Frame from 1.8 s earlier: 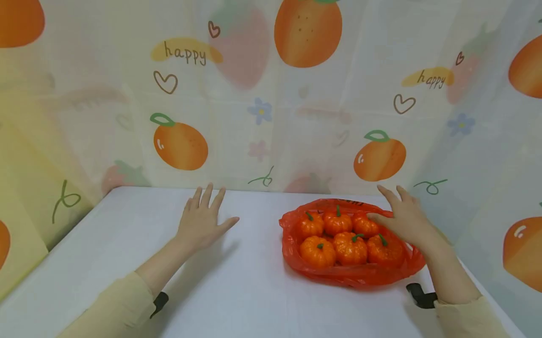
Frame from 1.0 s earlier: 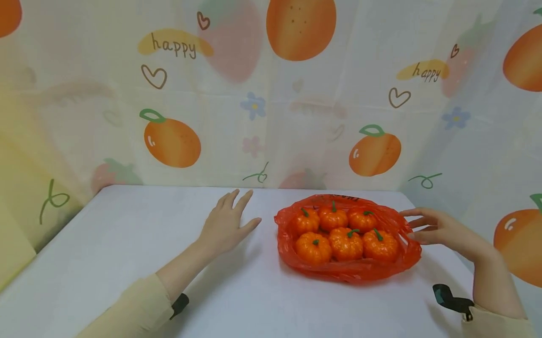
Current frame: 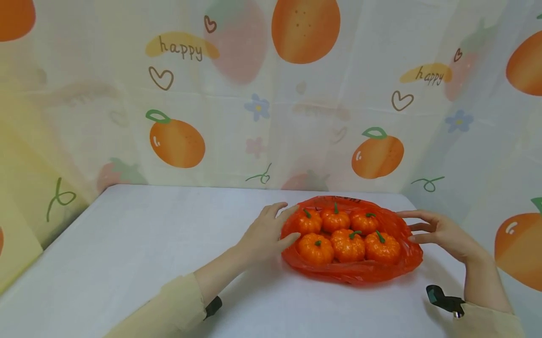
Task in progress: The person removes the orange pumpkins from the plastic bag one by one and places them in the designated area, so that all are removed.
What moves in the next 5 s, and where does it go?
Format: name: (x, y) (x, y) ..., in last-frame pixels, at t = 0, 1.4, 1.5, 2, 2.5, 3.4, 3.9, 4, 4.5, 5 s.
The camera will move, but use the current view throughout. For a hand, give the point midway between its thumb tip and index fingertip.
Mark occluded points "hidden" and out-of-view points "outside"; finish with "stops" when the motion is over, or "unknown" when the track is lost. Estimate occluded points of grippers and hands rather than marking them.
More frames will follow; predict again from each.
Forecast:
small orange pumpkin: (316, 250) (316, 250) (316, 250) (319, 250) (319, 250) (318, 248) (314, 240) (311, 233) (274, 202) (256, 201)
left hand: (294, 220) (314, 245) (314, 246) (312, 247) (313, 247) (312, 244) (308, 235) (305, 229) (269, 201) (252, 199)
right hand: (396, 225) (396, 230) (395, 231) (397, 232) (399, 235) stops

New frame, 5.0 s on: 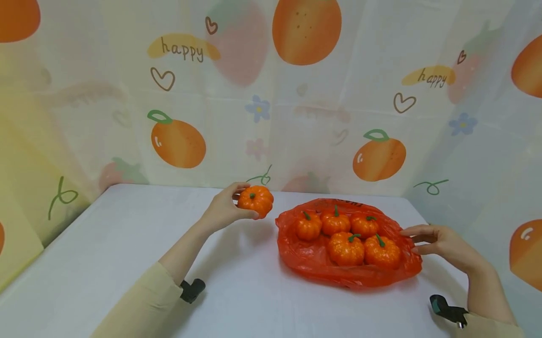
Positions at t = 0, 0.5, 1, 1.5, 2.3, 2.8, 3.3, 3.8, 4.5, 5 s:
small orange pumpkin: (255, 202) (247, 202) (238, 200) (240, 198) (239, 203) stops
left hand: (251, 199) (241, 200) (232, 197) (233, 195) (234, 198) (234, 199) (233, 199) (232, 199) (232, 193) (252, 190)

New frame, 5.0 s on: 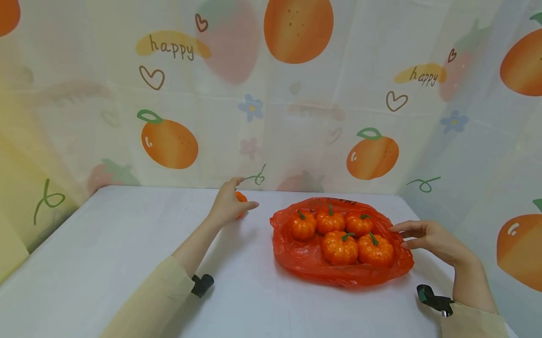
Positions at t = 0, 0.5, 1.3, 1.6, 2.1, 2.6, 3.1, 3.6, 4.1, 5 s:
left hand: (246, 191) (285, 195) (324, 216) (332, 223) (339, 232) (341, 236) (341, 239) stops

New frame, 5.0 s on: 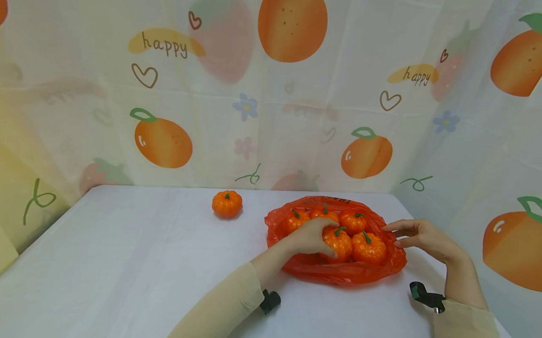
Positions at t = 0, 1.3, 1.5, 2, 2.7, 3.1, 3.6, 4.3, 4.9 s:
small orange pumpkin: (335, 244) (302, 202) (294, 197) (260, 184) (224, 183) (206, 185) (197, 189) (193, 197) (192, 201)
left hand: (333, 239) (300, 199) (292, 193) (257, 181) (219, 177) (201, 179) (193, 183) (188, 190) (187, 194)

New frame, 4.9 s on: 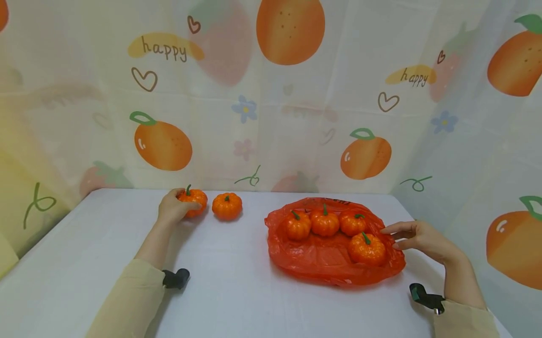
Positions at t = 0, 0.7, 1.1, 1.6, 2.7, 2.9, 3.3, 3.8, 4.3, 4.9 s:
left hand: (187, 197) (189, 199) (190, 197) (191, 194) (200, 179) (216, 173) (246, 173) (279, 183) (307, 202) (341, 221)

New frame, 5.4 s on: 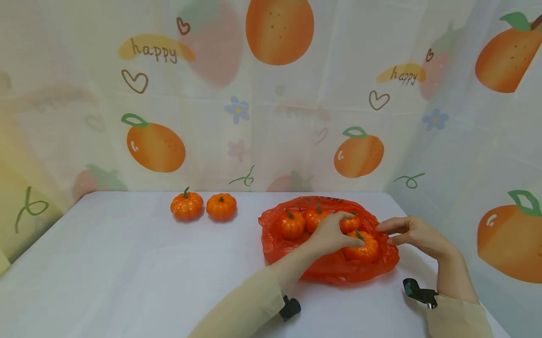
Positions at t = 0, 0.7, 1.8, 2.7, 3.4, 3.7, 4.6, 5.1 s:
small orange pumpkin: (361, 247) (361, 247) (362, 247) (348, 231) (312, 202) (281, 189) (181, 177) (161, 184)
left hand: (354, 229) (359, 234) (358, 243) (344, 228) (308, 199) (277, 187) (176, 171) (155, 178)

